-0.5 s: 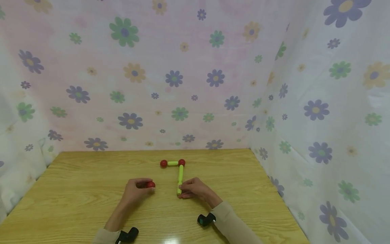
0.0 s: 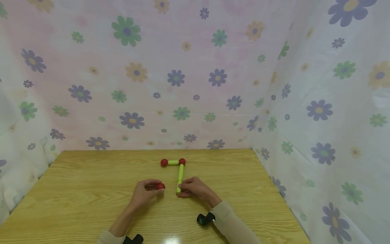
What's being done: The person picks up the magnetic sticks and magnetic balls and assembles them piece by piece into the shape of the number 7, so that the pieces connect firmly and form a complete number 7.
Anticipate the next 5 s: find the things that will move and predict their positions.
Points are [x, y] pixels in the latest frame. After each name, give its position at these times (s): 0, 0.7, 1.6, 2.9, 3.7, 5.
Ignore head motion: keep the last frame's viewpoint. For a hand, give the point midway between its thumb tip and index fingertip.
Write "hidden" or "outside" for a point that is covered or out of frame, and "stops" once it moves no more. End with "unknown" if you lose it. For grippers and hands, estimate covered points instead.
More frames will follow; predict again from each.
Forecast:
red magnetic ball: [161, 187] [165, 191] [174, 195] stops
left hand: [166, 187] [169, 191] [178, 195] stops

